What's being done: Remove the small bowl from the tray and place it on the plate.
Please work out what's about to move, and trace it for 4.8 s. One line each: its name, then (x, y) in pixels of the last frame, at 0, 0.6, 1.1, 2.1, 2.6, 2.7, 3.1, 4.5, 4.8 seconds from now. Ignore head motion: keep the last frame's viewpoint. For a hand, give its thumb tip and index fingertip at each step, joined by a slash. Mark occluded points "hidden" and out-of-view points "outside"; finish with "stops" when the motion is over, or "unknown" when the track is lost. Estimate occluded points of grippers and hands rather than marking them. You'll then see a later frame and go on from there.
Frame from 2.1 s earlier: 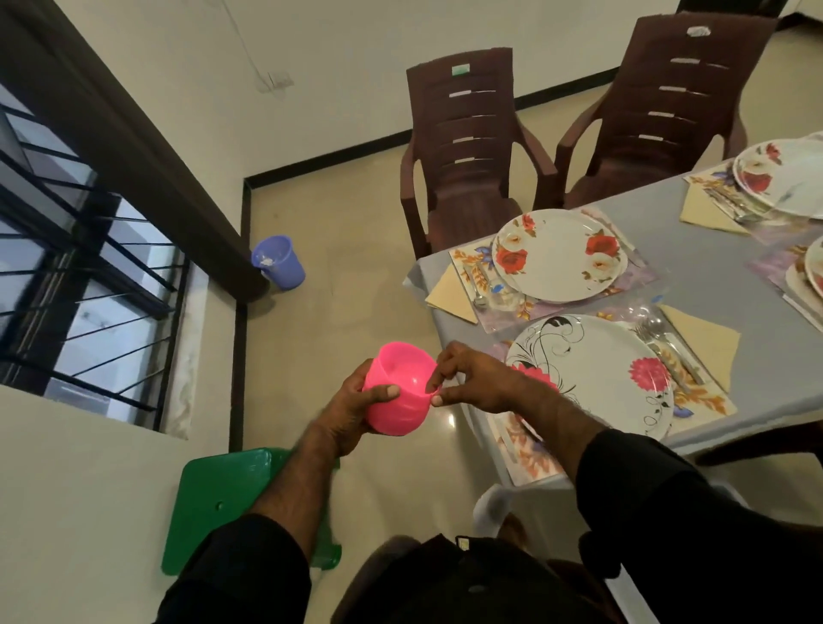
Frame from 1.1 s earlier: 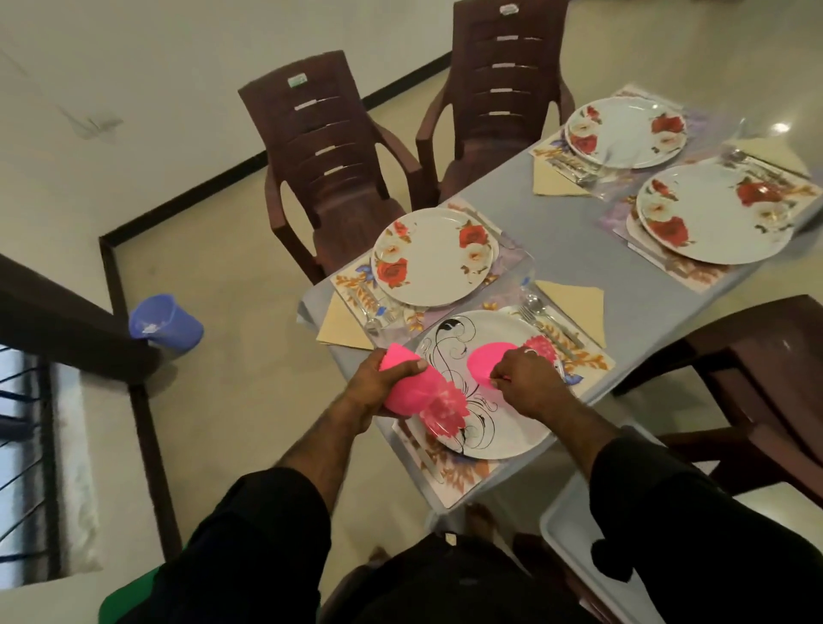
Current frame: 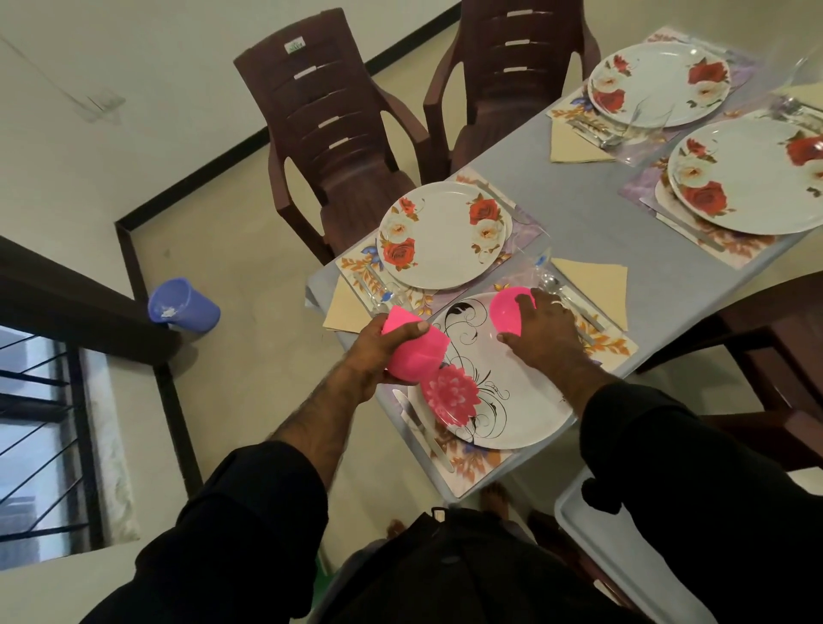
small pink bowl: hidden hidden (370, 333) (144, 282) (362, 211) (382, 220) (405, 238) (381, 238) (361, 236)
small pink bowl: (414, 351) (404, 352) (376, 355) (177, 325) (272, 235) (286, 231) (327, 215) (331, 196) (314, 200)
left hand: (427, 324)/(408, 319) (416, 322)/(397, 318) (379, 320)/(376, 317) (145, 290)/(182, 306) (255, 205)/(287, 223) (277, 203)/(298, 219) (324, 191)/(335, 203) (326, 169)/(344, 188) (309, 175)/(325, 191)
right hand: (496, 339)/(525, 298) (507, 345)/(525, 292) (444, 324)/(420, 316) (235, 277)/(230, 279) (394, 229)/(406, 234) (411, 241)/(423, 245) (427, 275)/(435, 274) (383, 276)/(415, 231) (363, 235)/(391, 201)

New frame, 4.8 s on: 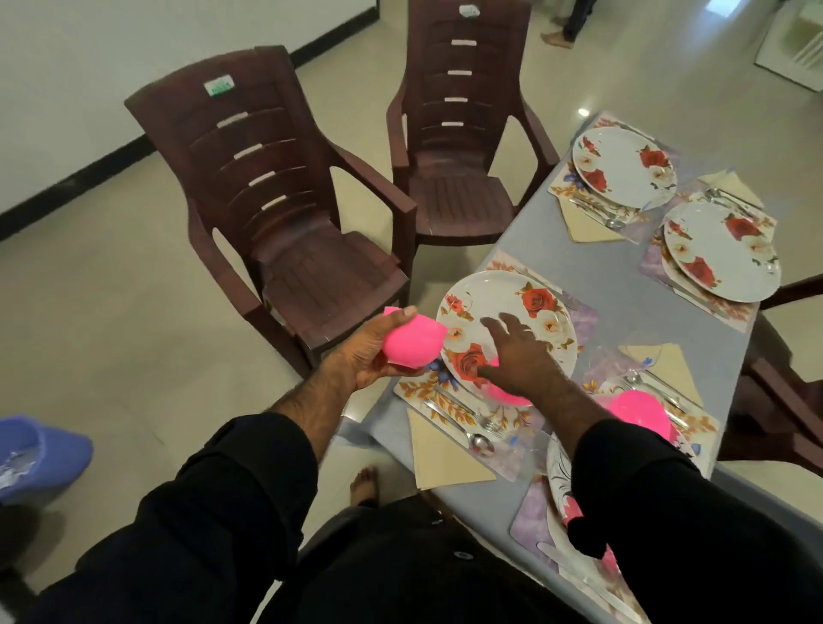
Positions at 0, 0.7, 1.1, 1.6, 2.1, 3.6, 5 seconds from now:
small pink bowl: hidden (224, 404) (42, 441) (29, 343) outside outside outside
small pink bowl: (413, 341) (182, 455) outside outside outside outside outside
left hand: (414, 314)/(413, 321) (148, 417)/(182, 430) outside outside outside outside outside
right hand: (470, 370)/(486, 319) (260, 399)/(265, 403) (80, 437)/(88, 443) (58, 339)/(64, 346) (6, 216)/(12, 223) outside outside

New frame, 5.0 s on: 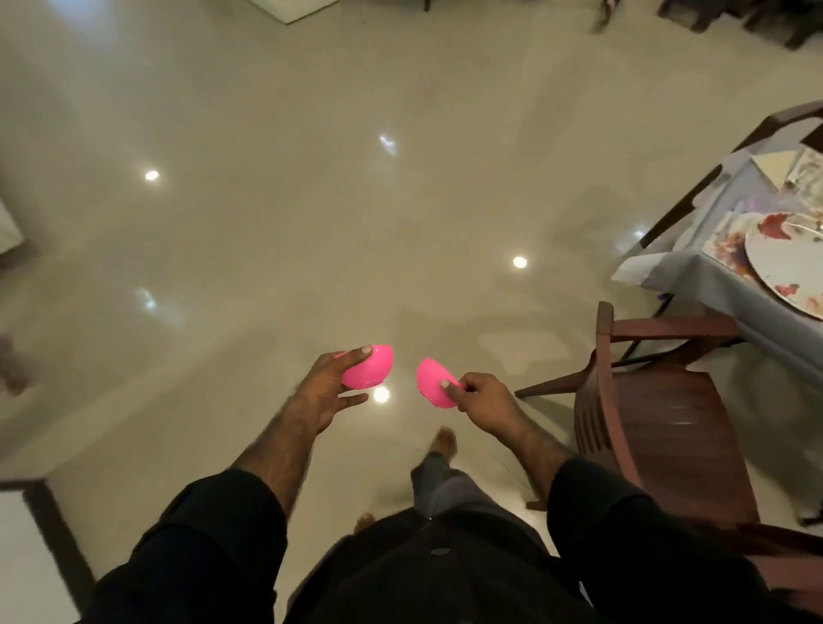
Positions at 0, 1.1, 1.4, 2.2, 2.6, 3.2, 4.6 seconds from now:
small pink bowl: (437, 383) (642, 189) (744, 207) outside outside outside outside
small pink bowl: (368, 368) (622, 111) (720, 133) outside outside outside outside
left hand: (374, 352)/(369, 357) (637, 101)/(617, 130) (739, 121)/(710, 147) outside outside outside outside
right hand: (444, 383)/(460, 405) (633, 179)/(643, 192) (736, 188)/(733, 212) outside outside outside outside

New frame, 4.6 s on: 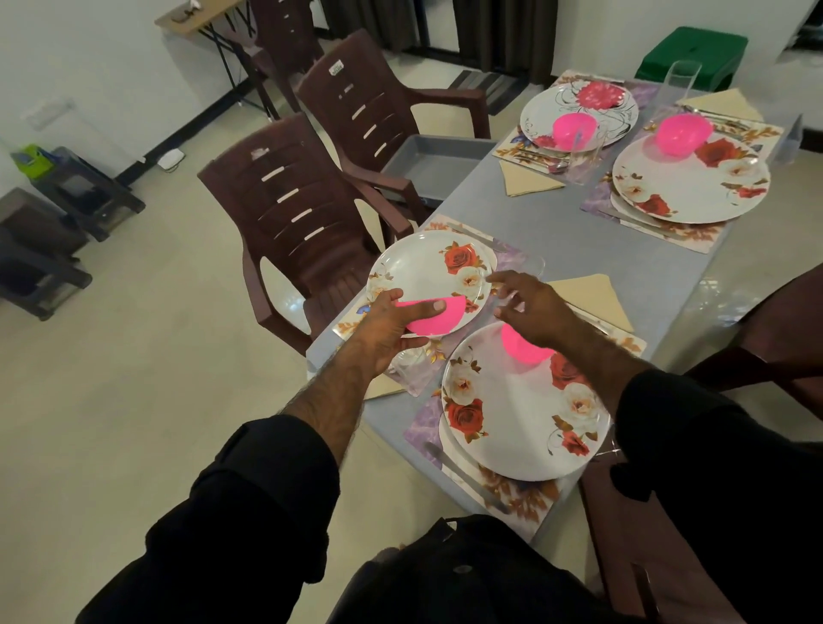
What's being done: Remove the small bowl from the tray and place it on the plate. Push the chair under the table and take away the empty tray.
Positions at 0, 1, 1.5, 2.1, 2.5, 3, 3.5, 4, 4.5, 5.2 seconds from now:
small pink bowl: (435, 316) (427, 314) (416, 313) (403, 311) (396, 310) (400, 312) (409, 311) stops
brown plastic armchair: (315, 244) (315, 244) (315, 244) (315, 244) (315, 244) (315, 244) (315, 244) (315, 244) (315, 244) (300, 227)
left hand: (444, 304)/(412, 294) (361, 262)/(364, 277) (349, 274)/(352, 288) (337, 268)/(342, 282) (339, 274)/(342, 287) (328, 276)/(333, 292) (329, 282)/(333, 296) (251, 296)/(253, 309) (133, 304)/(132, 310) (150, 196)/(150, 199)
right hand: (494, 311)/(488, 279) (425, 329)/(427, 324) (393, 332)/(412, 288) (384, 332)/(395, 287) (379, 330)/(389, 286) (387, 332)/(392, 289) (380, 324)/(383, 270) (285, 318)/(297, 278) (175, 304)/(191, 277) (179, 182)/(199, 165)

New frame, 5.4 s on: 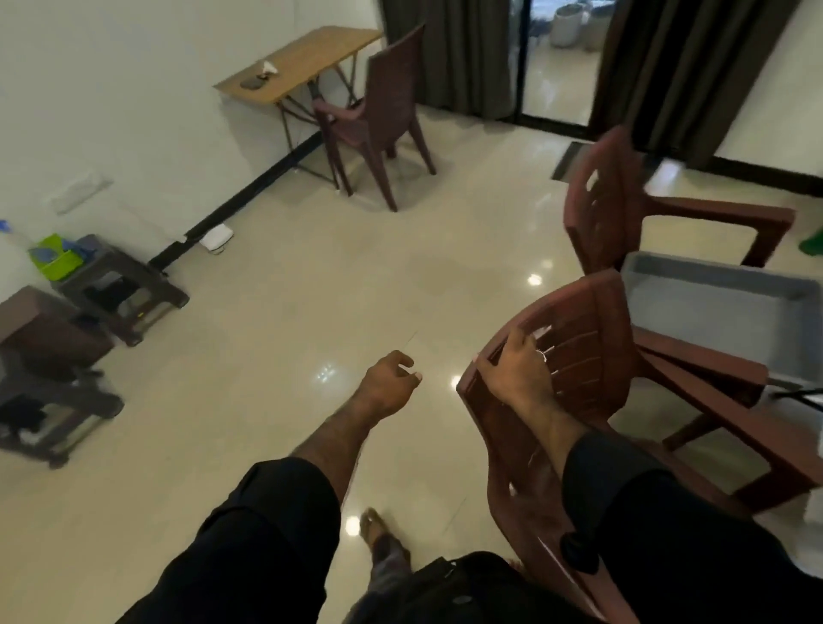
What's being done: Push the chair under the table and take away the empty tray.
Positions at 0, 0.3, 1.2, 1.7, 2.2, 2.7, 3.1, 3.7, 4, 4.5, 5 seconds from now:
brown plastic armchair: (579, 418) (605, 431) (588, 459) (575, 462) (602, 483) (636, 499) (642, 503) (649, 510) (640, 509) stops
left hand: (418, 374)/(412, 369) (452, 302)/(451, 298) (550, 309)/(575, 312) (491, 320)/(519, 332) (515, 342)/(534, 349) (550, 358)/(569, 364) (555, 368)/(577, 371) (566, 367)/(581, 366) (554, 366)/(572, 366) (560, 367)/(578, 375) (586, 245)/(625, 241)
right hand: (473, 357)/(515, 335) (480, 336)/(537, 326) (490, 339)/(500, 347) (447, 377)/(459, 389) (472, 396)/(479, 407) (507, 410)/(518, 424) (516, 418)/(532, 435) (521, 424)/(535, 439) (513, 427)/(527, 441) (521, 435)/(534, 448) (549, 286)/(598, 314)

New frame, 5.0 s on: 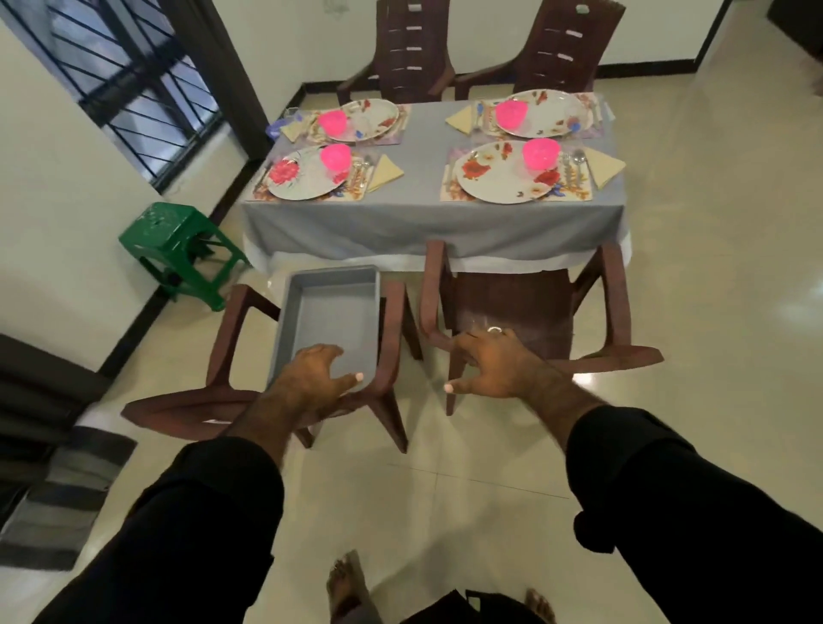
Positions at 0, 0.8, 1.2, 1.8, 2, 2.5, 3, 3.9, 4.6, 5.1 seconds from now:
brown plastic armchair: (251, 392) (289, 408) (302, 380) (317, 357) (317, 361) (316, 363) (307, 363) (319, 360) (321, 354) (321, 354)
gray plastic tray: (329, 324) (310, 332) (319, 307) (330, 285) (329, 285) (324, 285) (311, 283) (302, 283) (367, 288) (367, 288)
left hand: (364, 375)/(338, 351) (180, 433)/(195, 424) (196, 383)/(213, 381) (217, 341)/(239, 337) (215, 341)/(238, 335) (203, 338)/(210, 335) (186, 338)/(199, 335) (154, 327)/(177, 311) (46, 278)/(76, 271) (90, 204)/(105, 212)
right hand: (445, 386)/(451, 340) (267, 436)/(274, 425) (274, 389)/(277, 381) (294, 347)/(300, 342) (293, 349)/(298, 344) (276, 348)/(280, 342) (261, 347)/(264, 342) (185, 325)/(234, 313) (80, 281)/(132, 276) (122, 214)/(158, 219)

